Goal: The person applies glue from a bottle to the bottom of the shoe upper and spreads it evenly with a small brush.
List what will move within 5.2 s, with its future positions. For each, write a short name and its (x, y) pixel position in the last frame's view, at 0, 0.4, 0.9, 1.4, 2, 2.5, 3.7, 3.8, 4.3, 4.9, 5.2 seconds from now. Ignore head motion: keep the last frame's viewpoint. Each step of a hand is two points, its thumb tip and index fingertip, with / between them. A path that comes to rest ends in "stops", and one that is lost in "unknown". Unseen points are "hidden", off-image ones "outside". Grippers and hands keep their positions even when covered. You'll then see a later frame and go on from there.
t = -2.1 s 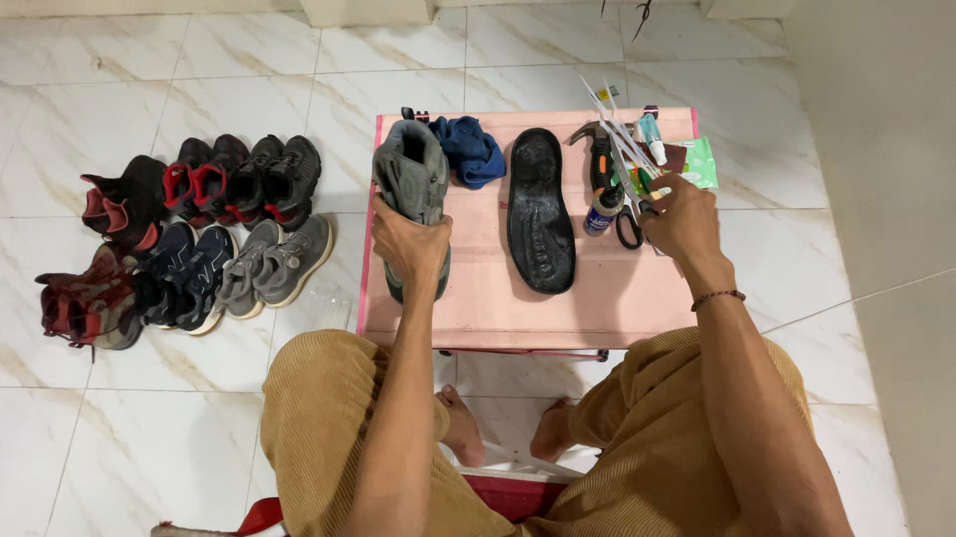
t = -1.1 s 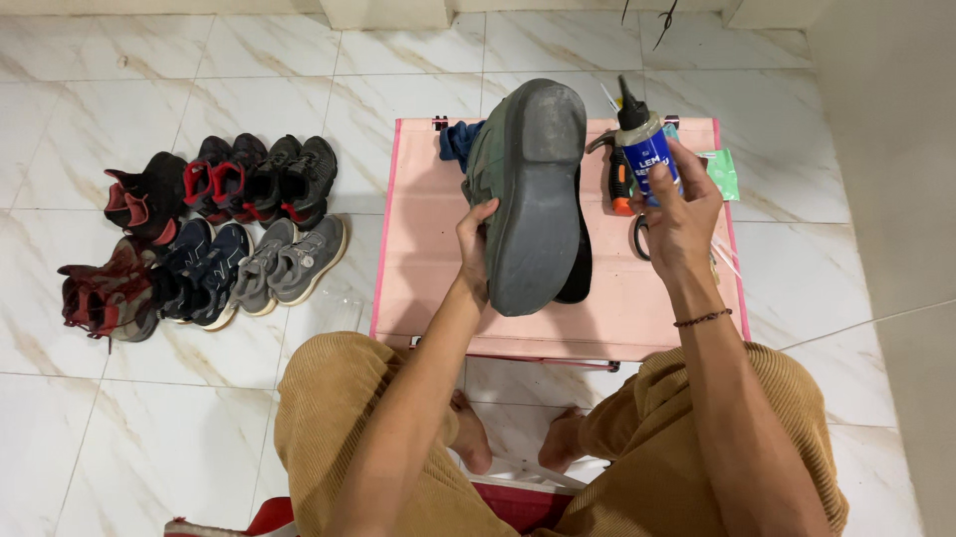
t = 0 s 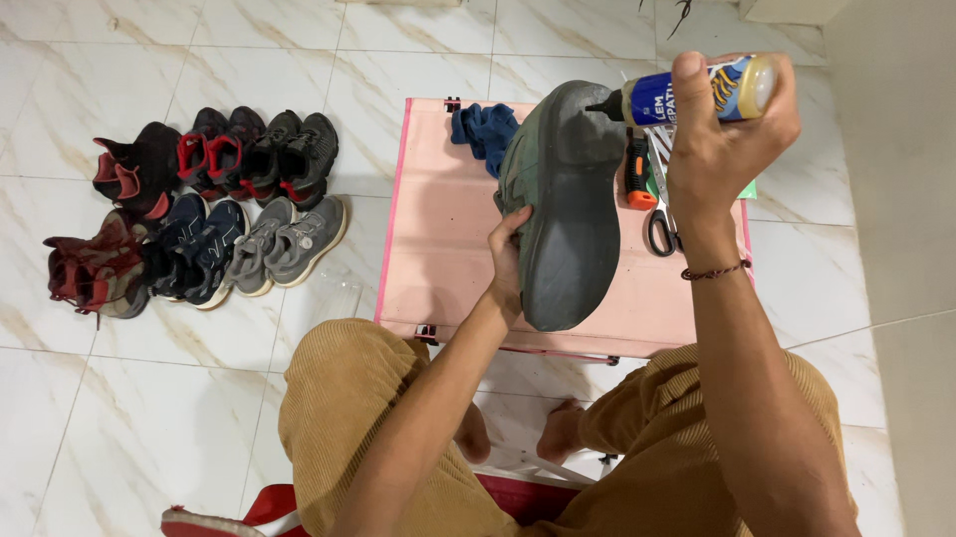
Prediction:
grey-green shoe with dark grey underside: (565, 204) (564, 207) (565, 210) (565, 210) (565, 210) (565, 212) (588, 254) (586, 254) (579, 266) (577, 260) (577, 254)
glue bottle with blue label: (687, 94) (668, 78) (656, 81) (645, 78) (655, 74) (662, 78) (716, 169) (694, 178) (669, 185) (669, 173) (685, 182)
left hand: (530, 217)/(556, 206) (532, 219)/(555, 206) (533, 222)/(555, 210) (533, 223)/(554, 209) (533, 223)/(553, 211) (533, 223)/(555, 208) (556, 261)/(584, 248) (554, 261)/(582, 250) (549, 265)/(575, 259) (546, 259)/(574, 254) (544, 256)/(573, 249)
right hand: (691, 58)/(715, 98) (650, 45)/(707, 92) (622, 47)/(690, 85) (610, 39)/(672, 85) (629, 30)/(681, 82) (640, 35)/(688, 87) (721, 132)/(751, 178) (684, 143)/(721, 183) (657, 158)/(694, 191) (652, 141)/(693, 174) (670, 153)/(708, 188)

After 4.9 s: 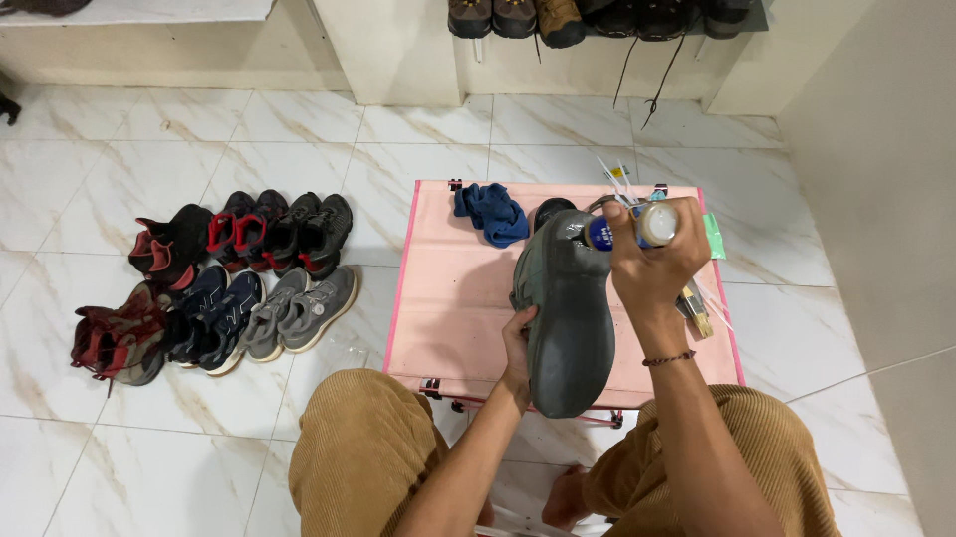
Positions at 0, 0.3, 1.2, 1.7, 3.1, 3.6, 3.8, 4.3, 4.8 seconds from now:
grey-green shoe with dark grey underside: (566, 312) (565, 306) (561, 302) (561, 299) (551, 294) (556, 291) (555, 288) (549, 280) (549, 275)
glue bottle with blue label: (629, 230) (644, 237) (643, 243) (639, 254) (624, 253) (611, 259) (619, 271) (639, 268) (634, 270)
left hand: (537, 311)/(564, 307) (536, 308)/(562, 302) (533, 307)/(559, 298) (533, 307)/(561, 296) (522, 298)/(549, 290) (531, 291)/(555, 286) (528, 287)/(549, 283) (527, 284)/(551, 283) (523, 280)/(548, 276)
right hand: (611, 205)/(648, 230) (627, 214)/(663, 241) (631, 220)/(662, 247) (640, 227)/(652, 262) (611, 229)/(647, 256) (596, 236)/(628, 260) (603, 248)/(638, 272) (629, 243)/(662, 270) (621, 246)/(655, 270)

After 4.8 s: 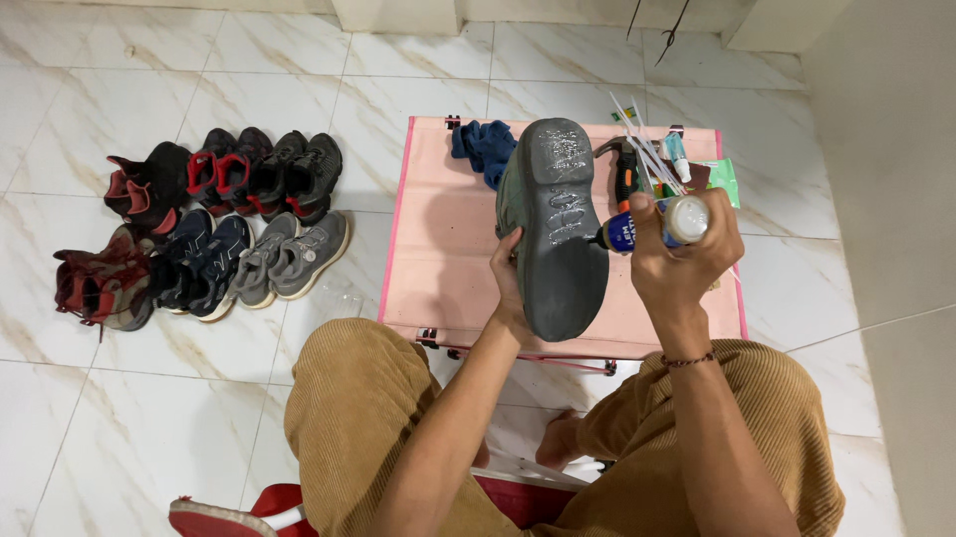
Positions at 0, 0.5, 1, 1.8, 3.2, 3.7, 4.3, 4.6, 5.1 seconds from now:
grey-green shoe with dark grey underside: (556, 230) (554, 227) (556, 220) (552, 180) (545, 222) (547, 223) (546, 212) (554, 194) (558, 179)
glue bottle with blue label: (653, 227) (653, 238) (648, 231) (644, 196) (636, 238) (628, 241) (638, 235) (643, 237) (654, 226)
left hand: (527, 235)/(554, 231) (520, 227)/(541, 227) (526, 221)/(546, 220) (531, 176)/(547, 176) (529, 148)/(516, 171) (585, 161)/(546, 120) (565, 147)/(543, 106) (545, 114)/(546, 77) (545, 101)/(537, 59)
right hand: (640, 200)/(675, 227) (638, 209)/(671, 236) (630, 206)/(667, 231) (634, 169)/(667, 197) (649, 211)/(647, 235) (636, 212)/(639, 239) (646, 210)/(654, 237) (631, 216)/(659, 233) (644, 203)/(675, 224)

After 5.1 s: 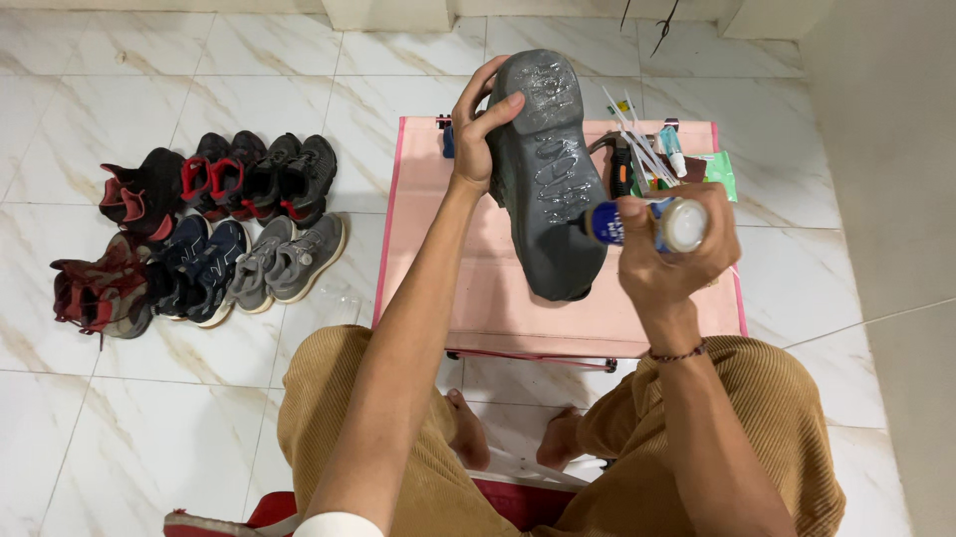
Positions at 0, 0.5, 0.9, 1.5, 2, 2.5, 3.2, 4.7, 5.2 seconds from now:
grey-green shoe with dark grey underside: (545, 175) (545, 163) (540, 157) (541, 159) (538, 164) (556, 213) (555, 225) (547, 215) (541, 211)
glue bottle with blue label: (642, 222) (662, 214) (639, 225) (679, 205) (663, 230) (649, 307) (675, 316) (662, 346) (698, 332)
left hand: (528, 95)/(520, 51) (521, 86)/(509, 49) (509, 82)/(493, 47) (507, 88)/(492, 56) (498, 94)/(483, 59) (527, 152)/(512, 114) (524, 159)/(500, 115) (493, 159)/(481, 132) (480, 156)/(470, 130)
right hand: (631, 199)/(664, 219) (657, 188)/(677, 209) (633, 198)/(662, 223) (684, 179)/(707, 208) (661, 207)/(677, 229) (650, 291)/(673, 295) (676, 299)/(694, 310) (657, 333)/(689, 329) (710, 318)/(735, 326)

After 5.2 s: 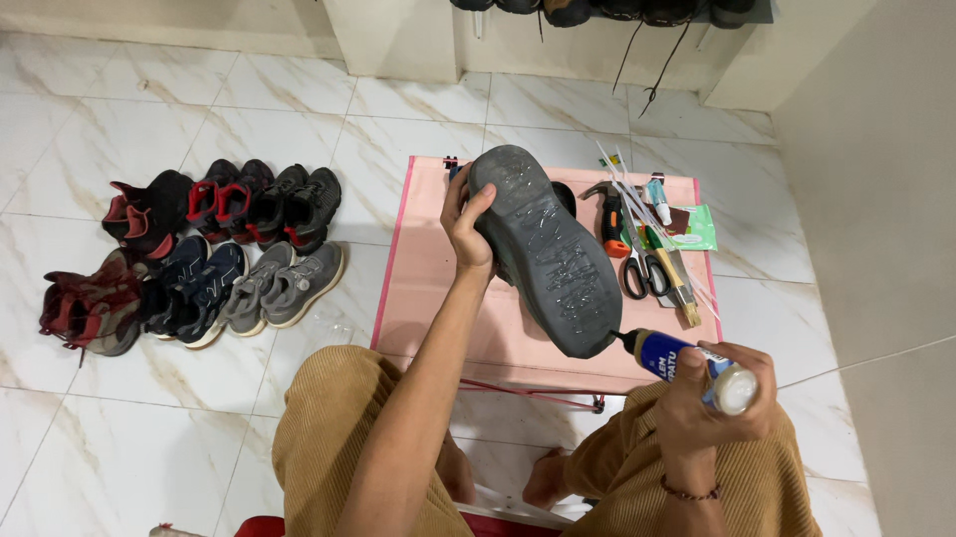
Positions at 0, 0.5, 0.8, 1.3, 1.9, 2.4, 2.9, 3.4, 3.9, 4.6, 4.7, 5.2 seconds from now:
grey-green shoe with dark grey underside: (544, 251) (543, 248) (552, 256) (552, 257) (556, 276) (559, 277) (559, 277) (561, 278) (562, 286) (566, 285) (565, 283) (570, 262)
glue bottle with blue label: (689, 367) (686, 369) (693, 335) (691, 329) (687, 271) (673, 267) (657, 286) (648, 267) (648, 266) (643, 279) (667, 263) (671, 295)
left hand: (491, 197)/(482, 174) (487, 195)/(479, 175) (503, 198)/(499, 175) (509, 198)/(503, 173) (525, 200)/(525, 167) (525, 201)/(530, 172) (530, 199)/(533, 174) (534, 194)/(541, 168) (542, 198)/(552, 170) (547, 197)/(560, 168) (546, 194)/(557, 167) (541, 190)/(529, 165)
right hand: (700, 353)/(722, 363) (697, 353)/(720, 362) (699, 320)/(719, 324) (687, 313)/(716, 317) (738, 247)/(718, 270) (705, 235)/(689, 273) (690, 270)/(662, 269) (677, 262)/(657, 251) (684, 270)/(660, 249) (677, 286)/(658, 261) (714, 267)/(685, 242) (675, 289)/(688, 272)

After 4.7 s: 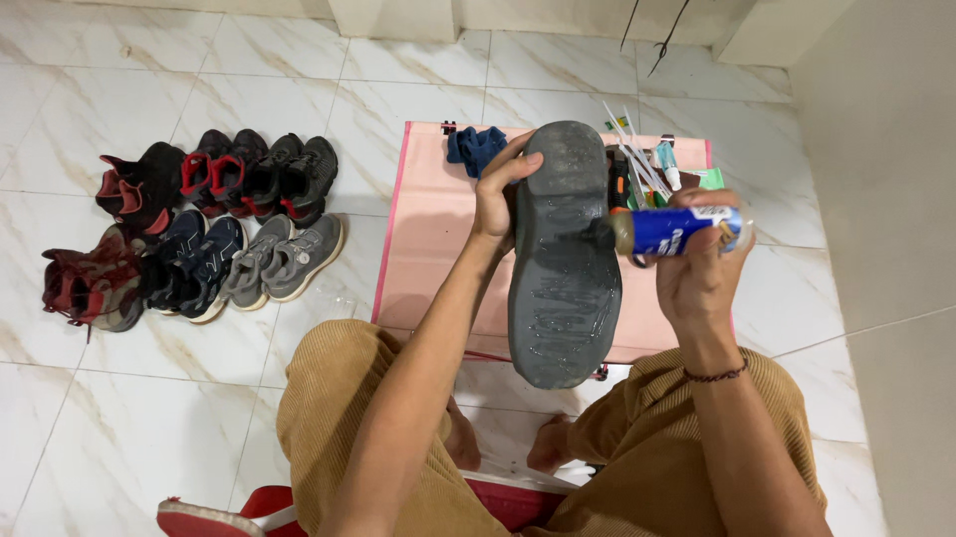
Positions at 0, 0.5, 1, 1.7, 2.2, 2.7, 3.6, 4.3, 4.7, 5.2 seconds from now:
grey-green shoe with dark grey underside: (565, 254) (570, 232) (573, 232) (563, 234) (561, 229) (561, 218) (541, 169) (560, 188) (568, 204) (569, 221)
glue bottle with blue label: (672, 231) (676, 266) (651, 256) (647, 265) (648, 293) (653, 316) (649, 250) (682, 269) (691, 206) (659, 219)
left hand: (544, 159)/(557, 129) (540, 155)/(527, 128) (546, 161)/(533, 134) (548, 154)/(529, 125) (543, 148)/(525, 120) (536, 133)/(519, 110) (507, 87)/(489, 77) (525, 111)/(515, 94) (541, 131)/(530, 104) (552, 142)/(535, 107)
right hand: (723, 236)/(692, 209) (680, 260)/(695, 241) (635, 243)/(667, 239) (621, 252)/(648, 248) (619, 289)/(645, 275) (621, 317)/(648, 301) (623, 244)/(645, 235) (677, 253)/(687, 255) (683, 179)/(709, 196) (639, 200)/(664, 205)

